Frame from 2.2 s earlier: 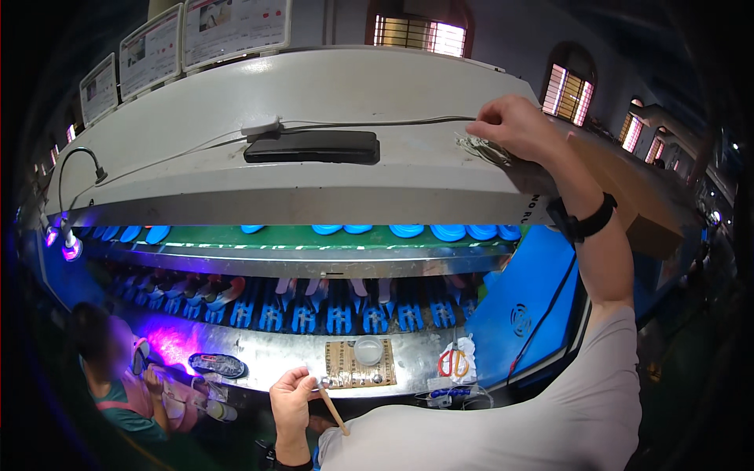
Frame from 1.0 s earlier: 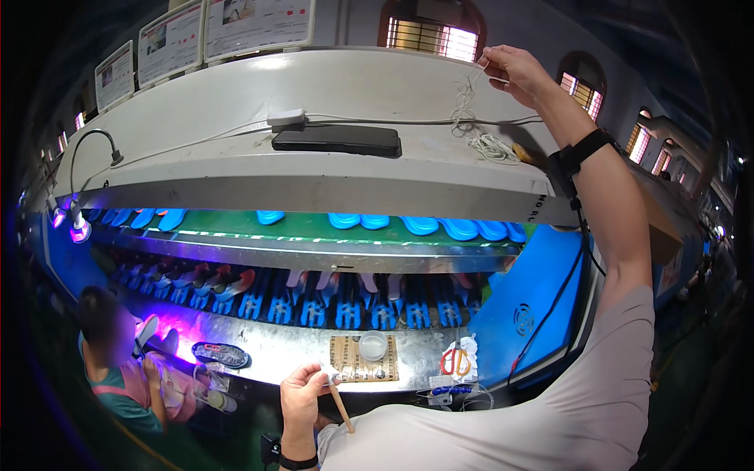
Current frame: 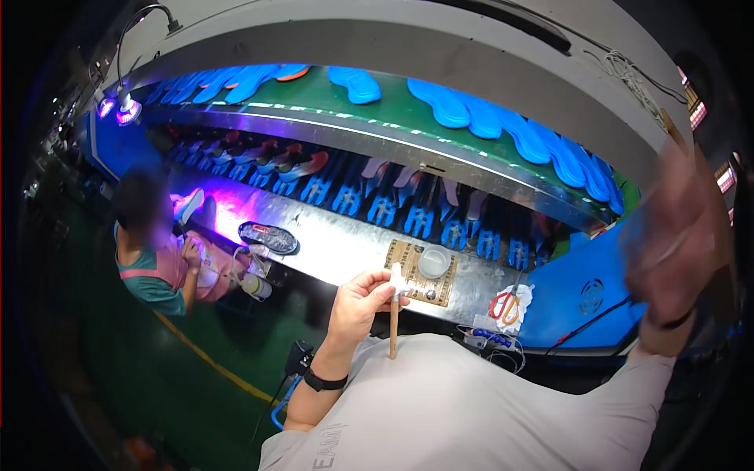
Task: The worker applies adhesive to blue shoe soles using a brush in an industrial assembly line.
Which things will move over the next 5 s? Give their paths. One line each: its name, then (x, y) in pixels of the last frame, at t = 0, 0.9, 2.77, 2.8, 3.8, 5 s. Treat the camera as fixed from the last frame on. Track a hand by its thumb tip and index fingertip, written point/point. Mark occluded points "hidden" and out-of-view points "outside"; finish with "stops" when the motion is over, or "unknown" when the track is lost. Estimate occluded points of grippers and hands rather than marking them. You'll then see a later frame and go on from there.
wooden brush with white cloth tip: (395, 312) (385, 313) (365, 321) stops
piece of white string: (669, 250) (411, 277) (395, 310) (395, 311) (387, 299) (386, 298)
left hand: (388, 285)/(392, 276) (385, 310)/(389, 300) (369, 292)/(375, 284) (369, 292)/(375, 284) (361, 290)/(370, 286) (367, 295)/(376, 292)
right hand: (681, 251)/(653, 186) (419, 286)/(405, 272) (409, 322)/(411, 317) (408, 325)/(410, 320) (399, 304)/(401, 304) (388, 288)/(397, 297)

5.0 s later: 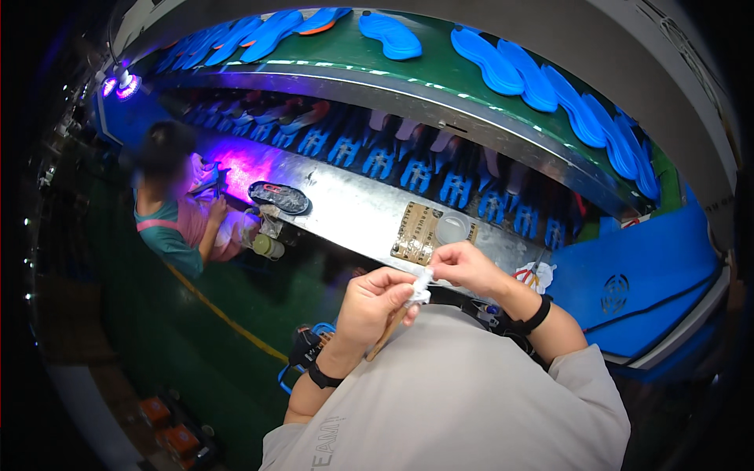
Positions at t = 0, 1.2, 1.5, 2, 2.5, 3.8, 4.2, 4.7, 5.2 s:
wooden brush with white cloth tip: (398, 314) (379, 316) (399, 292) (374, 301) (372, 303) hidden (345, 293) (347, 294) (340, 293)
piece of white string: (425, 283) (405, 284) (404, 282) (403, 279) (398, 272) hidden (372, 272) (369, 281) (363, 270)
left hand: (407, 282)/(416, 279) (388, 291)/(399, 271) (408, 289)/(404, 261) (385, 272)/(389, 260) (376, 270)/(386, 263) (396, 286)/(398, 284) (344, 255)/(360, 248) (349, 257)/(361, 249) (382, 272)/(387, 273)
right hand: (427, 269)/(436, 279) (406, 273)/(413, 284) (401, 271)/(412, 271) (413, 293)/(416, 288) (408, 269)/(413, 280) (387, 263)/(392, 264) (386, 279)/(386, 255) (388, 303)/(391, 303) (371, 263)/(381, 261)

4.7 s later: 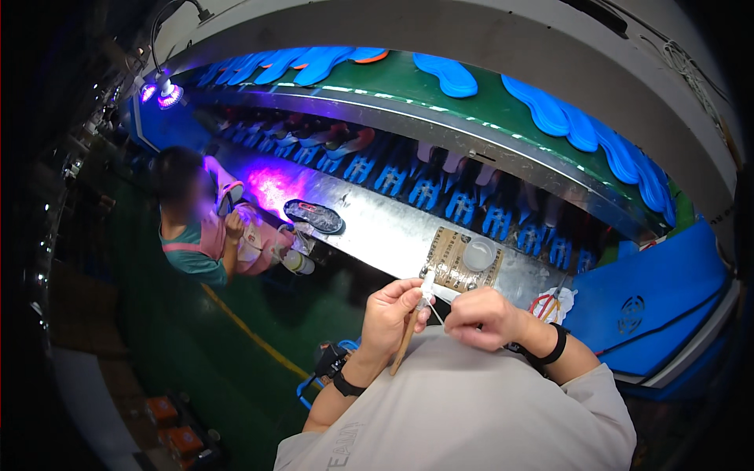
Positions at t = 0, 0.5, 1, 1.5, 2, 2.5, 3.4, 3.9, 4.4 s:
wooden brush with white cloth tip: (411, 324) (406, 323) (400, 322) (413, 317) (406, 318) (398, 319) (404, 312) (433, 300) (406, 302)
piece of white string: (435, 312) (429, 302) (422, 292) (439, 296) (428, 293) (416, 290) (418, 294) (420, 284) (423, 275)
left hand: (415, 289)/(425, 281) (443, 303)/(447, 304) (404, 291)/(409, 279) (417, 282)/(427, 276) (448, 291)/(449, 288) (395, 278)/(404, 270) (406, 283)/(412, 273) (434, 303)/(439, 297) (411, 278)/(416, 265)
right hand: (453, 332)/(456, 333) (435, 294)/(445, 293) (436, 297)/(436, 295) (457, 316)/(453, 313) (444, 277)/(447, 275) (435, 302)/(432, 296) (436, 315)/(420, 312) (429, 281)/(418, 266) (433, 289)/(430, 266)

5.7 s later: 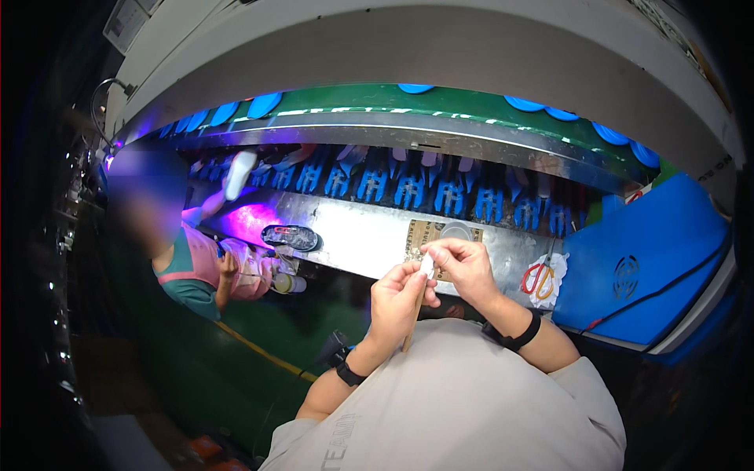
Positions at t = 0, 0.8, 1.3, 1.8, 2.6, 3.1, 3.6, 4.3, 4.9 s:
wooden brush with white cloth tip: (418, 300) (500, 240) (493, 254) (476, 245) (473, 240) (467, 230) (431, 215) (426, 253) (449, 236)
blue shoe sole with orange underside: (265, 105) hidden hidden (337, 116) (324, 158) (331, 199) (342, 213) (319, 199) (311, 199)
left hand: (422, 274)/(428, 267) (353, 104)/(350, 94) (302, 112)/(296, 101) (318, 113)/(314, 116) (326, 213)/(354, 176) (340, 259)/(359, 214) (355, 286)/(366, 223) (338, 276)/(345, 210) (330, 275)/(337, 211)
right hand: (434, 251)/(426, 251) (499, 232)/(484, 228) (481, 251)/(479, 247) (468, 242)/(468, 241) (468, 241)/(469, 237) (455, 231)/(450, 220) (416, 218)/(410, 205) (408, 256)/(401, 246) (434, 238)/(430, 231)

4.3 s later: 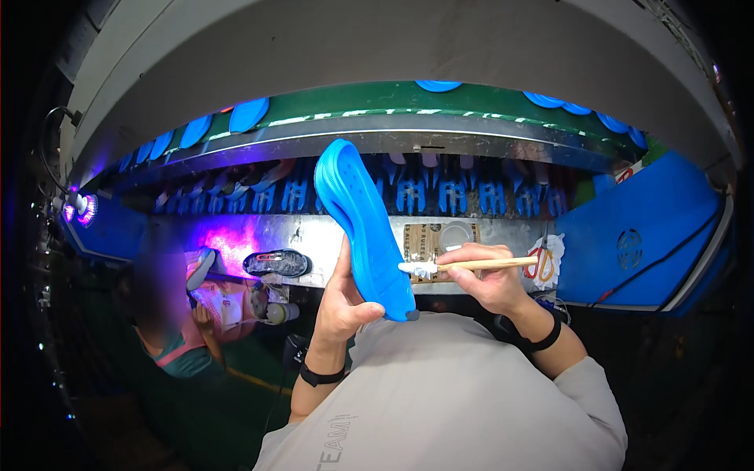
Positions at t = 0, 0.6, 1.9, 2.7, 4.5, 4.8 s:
wooden brush with white cloth tip: (469, 265) (475, 242) (450, 223) (455, 286) (462, 241) (458, 240)
blue shoe sole with orange underside: (366, 231) (357, 233) (372, 237) (350, 227) stops
left hand: (384, 311)/(362, 232) (376, 312)/(354, 235) (372, 303)/(368, 239) (361, 301)/(354, 229) (341, 285)/(356, 243) (345, 283)/(354, 239)
right hand: (450, 271)/(441, 262) (461, 246)/(453, 239) (433, 232)/(424, 219) (436, 289)/(428, 280) (458, 236)/(459, 237) (452, 241)/(454, 242)

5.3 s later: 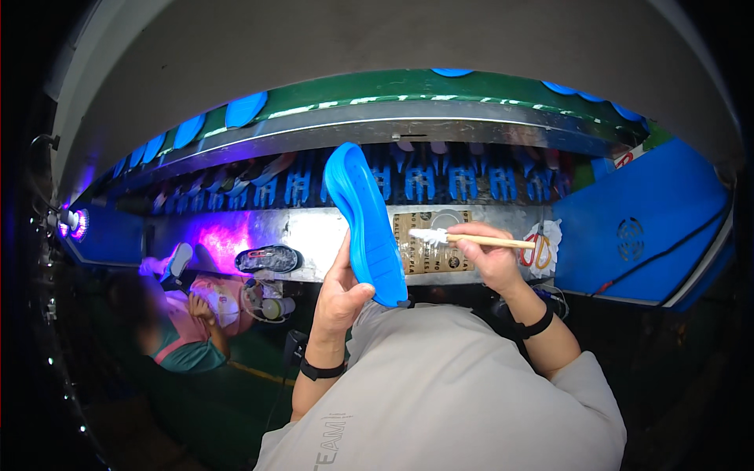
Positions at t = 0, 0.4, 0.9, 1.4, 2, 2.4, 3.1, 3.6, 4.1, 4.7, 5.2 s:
wooden brush with white cloth tip: (472, 239) (465, 266) (473, 270) (431, 309) (482, 273) (460, 291) (427, 291) (464, 264) (458, 230) (466, 218) (459, 223)
blue shoe sole with orange underside: (368, 226) (363, 222) (345, 225) (326, 237) (345, 238) hidden hidden hidden hidden hidden hidden
blue shoe sole with orange underside: (245, 110) (245, 110) (245, 110) (245, 110) (245, 110) (245, 110) (245, 110) (241, 124) (263, 130) (272, 279) (311, 277)
left hand: (371, 287)/(367, 228) (378, 300)/(360, 225) (340, 296)/(356, 230) (283, 287)/(345, 243) (292, 280)/(358, 244) (336, 137)/(357, 134) (380, 228)/(400, 233) (244, 132)/(242, 114) (257, 139)/(267, 153) (223, 221)/(227, 214) (297, 297)/(339, 279)
right hand: (461, 240)/(454, 230) (449, 267)/(441, 256) (459, 281)/(449, 268) (430, 311)/(413, 312) (468, 272)/(464, 259) (453, 287)/(443, 278) (423, 296)/(412, 287) (455, 267)/(453, 251) (453, 227)/(454, 225) (458, 213)/(454, 224) (448, 221)/(442, 218)

